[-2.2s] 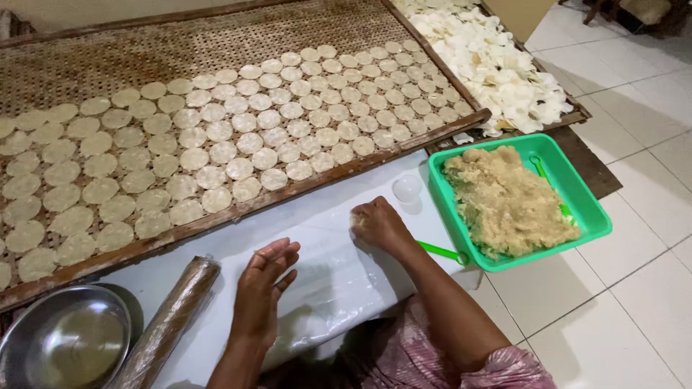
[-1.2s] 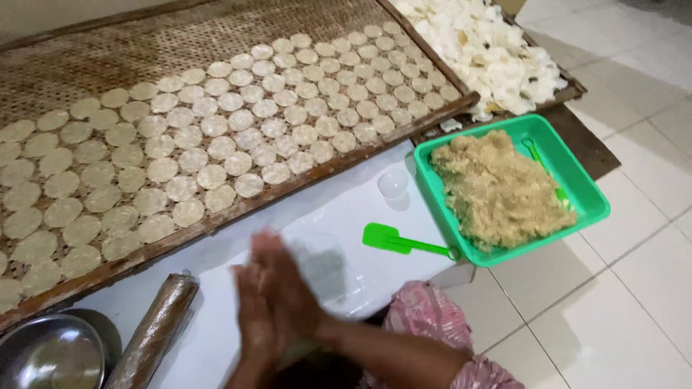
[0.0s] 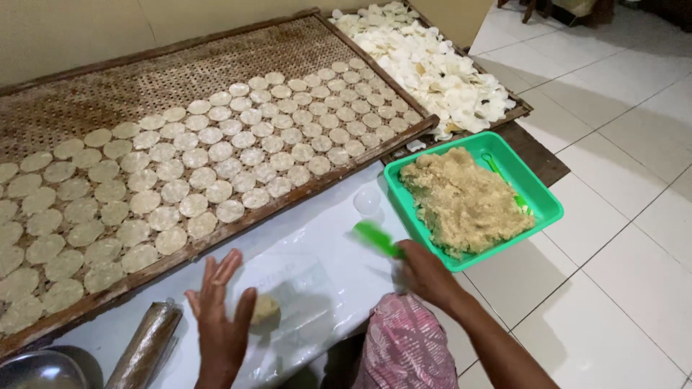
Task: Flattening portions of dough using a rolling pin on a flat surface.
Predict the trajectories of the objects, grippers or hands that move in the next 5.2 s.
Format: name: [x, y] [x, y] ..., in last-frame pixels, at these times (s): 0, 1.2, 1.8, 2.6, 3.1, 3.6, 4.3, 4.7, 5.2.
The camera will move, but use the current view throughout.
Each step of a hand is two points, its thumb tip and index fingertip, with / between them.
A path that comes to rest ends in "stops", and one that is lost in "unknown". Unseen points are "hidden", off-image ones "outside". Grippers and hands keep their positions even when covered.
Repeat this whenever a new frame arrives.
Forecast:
plastic-wrapped wooden rolling pin: [144, 348] [144, 348] [144, 348] [144, 348] [144, 348] [144, 348] [144, 348] [144, 348] outside
large green plastic spatula: [386, 244] [454, 207] [466, 218] [456, 228] [451, 225] [474, 235] [292, 295] [284, 300] [462, 223]
left hand: [253, 291]/[241, 260] [264, 304]/[265, 274] [270, 306]/[270, 276] [268, 311]/[266, 279] [267, 311]/[264, 282] [250, 308]/[249, 276] [167, 316]/[162, 284] [279, 299]/[241, 271] [168, 358]/[144, 328]
right hand: [398, 263]/[395, 259] [465, 219]/[471, 223] [479, 227]/[485, 226] [460, 228]/[470, 241] [458, 245]/[460, 235] [464, 216]/[464, 236] [307, 303]/[308, 287] [303, 308]/[305, 306] [468, 233]/[466, 219]

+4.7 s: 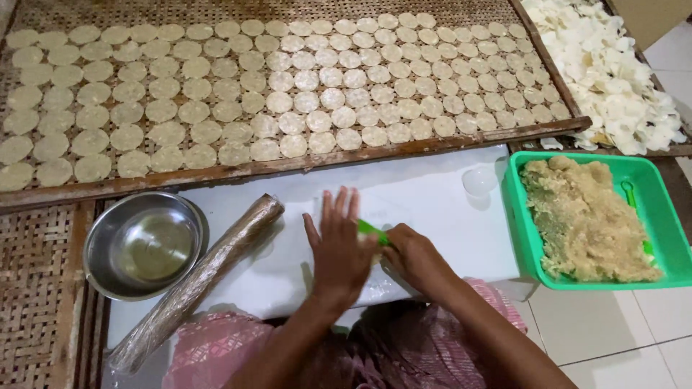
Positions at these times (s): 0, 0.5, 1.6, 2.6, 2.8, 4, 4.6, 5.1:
plastic-wrapped wooden rolling pin: [197, 281] [191, 286] [202, 303] [345, 255] [342, 245] [346, 255] [352, 253] [350, 305]
large green plastic spatula: [374, 233] [567, 243] [553, 262] stops
portion of pale dough: [345, 236] [345, 236] [345, 236] [345, 236] [345, 236] [345, 236] [317, 216] [344, 250]
left hand: [374, 230]/[354, 191] [276, 234]/[269, 202] [247, 269]/[244, 267] [346, 274]/[323, 225] [346, 265]/[321, 214] [330, 267]/[319, 234] [318, 263]/[327, 234] [318, 306]/[323, 285]
right hand: [384, 249]/[386, 248] [568, 256]/[571, 241] [259, 258]/[246, 244] [372, 269]/[374, 220] [370, 243]/[368, 210] [373, 249]/[378, 211] [334, 223]/[322, 204] [353, 232]/[344, 224]

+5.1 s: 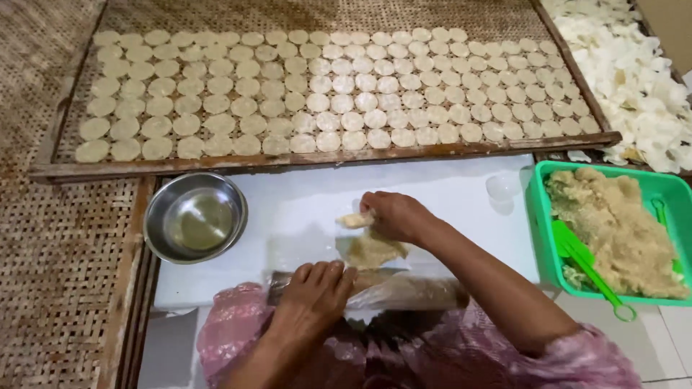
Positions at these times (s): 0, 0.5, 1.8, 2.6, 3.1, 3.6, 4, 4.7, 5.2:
plastic-wrapped wooden rolling pin: [370, 291] [368, 302] [372, 257] [371, 219] [373, 254] [376, 257] [382, 316] [364, 287] [357, 250]
portion of pale dough: [369, 242] [371, 253] [378, 235] [378, 235] [378, 235] [378, 235] [373, 249] [376, 256] [376, 256]
left hand: [340, 291]/[346, 270] [329, 312]/[345, 284] [367, 273]/[346, 229] [340, 195]/[335, 160] [358, 259]/[336, 232] [341, 259]/[345, 242] [333, 315]/[347, 292] [335, 300]/[345, 268] [345, 250]/[355, 228]
right hand: [378, 225]/[370, 217] [401, 264]/[388, 257] [402, 268]/[406, 223] [403, 189]/[410, 188] [413, 240]/[417, 211] [421, 233]/[416, 220] [386, 227]/[373, 211] [425, 298]/[397, 270] [424, 269]/[423, 236]

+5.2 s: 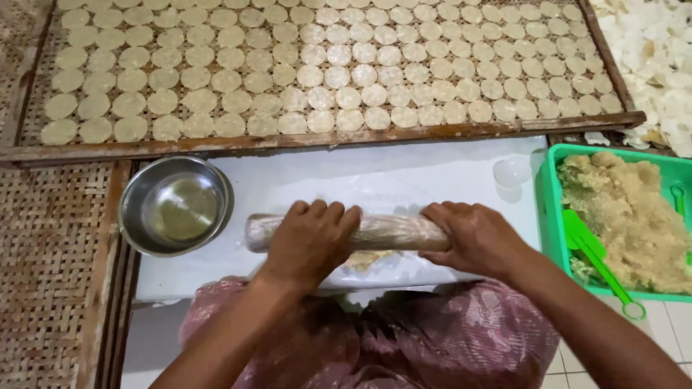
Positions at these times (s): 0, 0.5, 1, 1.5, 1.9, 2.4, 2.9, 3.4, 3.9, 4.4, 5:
plastic-wrapped wooden rolling pin: [355, 232] [357, 245] [353, 217] [353, 226] [355, 241] [358, 253] [364, 237] [357, 208] [359, 252] [356, 290] [355, 266]
left hand: [341, 232]/[353, 209] [369, 258]/[356, 210] [353, 190]/[346, 153] [354, 206]/[337, 168] [358, 231]/[336, 200] [358, 255]/[344, 222] [365, 225]/[348, 186] [360, 170]/[357, 137] [341, 269]/[343, 239] [365, 306]/[345, 264] [365, 268]/[346, 221]
right hand: [426, 256]/[427, 220] [401, 250]/[401, 214] [409, 181]/[399, 178] [404, 199]/[398, 183] [411, 212]/[407, 193] [419, 243]/[428, 209] [413, 224]/[423, 193] [398, 174]/[403, 143] [408, 270]/[402, 233] [415, 304]/[405, 263] [394, 256]/[397, 223]

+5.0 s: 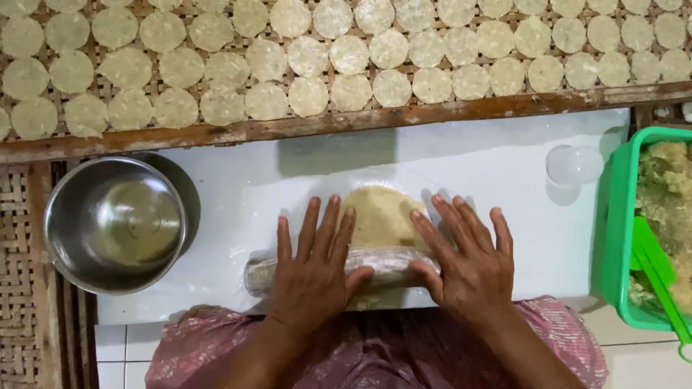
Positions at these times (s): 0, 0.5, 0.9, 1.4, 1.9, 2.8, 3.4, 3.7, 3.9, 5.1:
plastic-wrapped wooden rolling pin: [359, 271] [357, 230] [362, 219] [368, 259] [373, 256] [373, 187] [371, 194] [363, 209] [363, 226] [386, 374]
portion of pale dough: [381, 225] [381, 225] [381, 225] [381, 225] [381, 225] [381, 225] [381, 225] [381, 225] [381, 225] [365, 252]
left hand: [372, 270]/[348, 210] [365, 194]/[341, 137] [346, 150]/[345, 108] [368, 251]/[353, 218] [357, 262]/[364, 244] [363, 128]/[356, 74] [363, 140]/[354, 88] [367, 191]/[352, 139] [370, 217]/[342, 176] [358, 370]/[367, 346]
right hand: [411, 259]/[418, 215] [415, 193]/[416, 147] [411, 172]/[416, 125] [419, 252]/[425, 206] [436, 273]/[437, 233] [422, 131]/[429, 85] [416, 147]/[421, 97] [414, 187]/[418, 140] [417, 207]/[423, 161] [375, 182]/[370, 178]

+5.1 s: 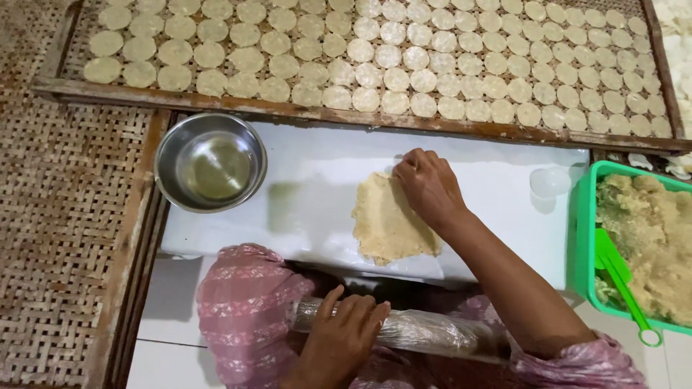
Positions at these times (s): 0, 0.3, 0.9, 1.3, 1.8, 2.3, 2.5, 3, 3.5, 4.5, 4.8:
plastic-wrapped wooden rolling pin: [398, 330] [398, 335] [390, 296] [390, 236] [393, 199] [375, 261] [286, 238] [287, 207] [310, 201] [358, 193] [396, 226]
portion of pale dough: [390, 219] [386, 226] [407, 219] [407, 219] [407, 219] [407, 219] [410, 230] [403, 212] [454, 161] [404, 228] [409, 205]
left hand: [372, 328]/[383, 303] [375, 334]/[388, 307] [370, 304]/[386, 272] [391, 257]/[382, 209] [397, 189]/[392, 151] [316, 260]/[336, 240] [251, 278]/[238, 240] [249, 255]/[229, 220] [274, 251]/[255, 210] [312, 236]/[306, 193] [348, 233]/[358, 212]
right hand: [400, 175]/[397, 169] [413, 221]/[403, 205] [436, 339]/[425, 277] [416, 261]/[425, 223] [426, 195]/[427, 176] [461, 220]/[460, 193] [421, 243]/[419, 206] [368, 236]/[371, 208] [475, 165]/[465, 149] [391, 263]/[379, 259] [455, 291]/[449, 264]

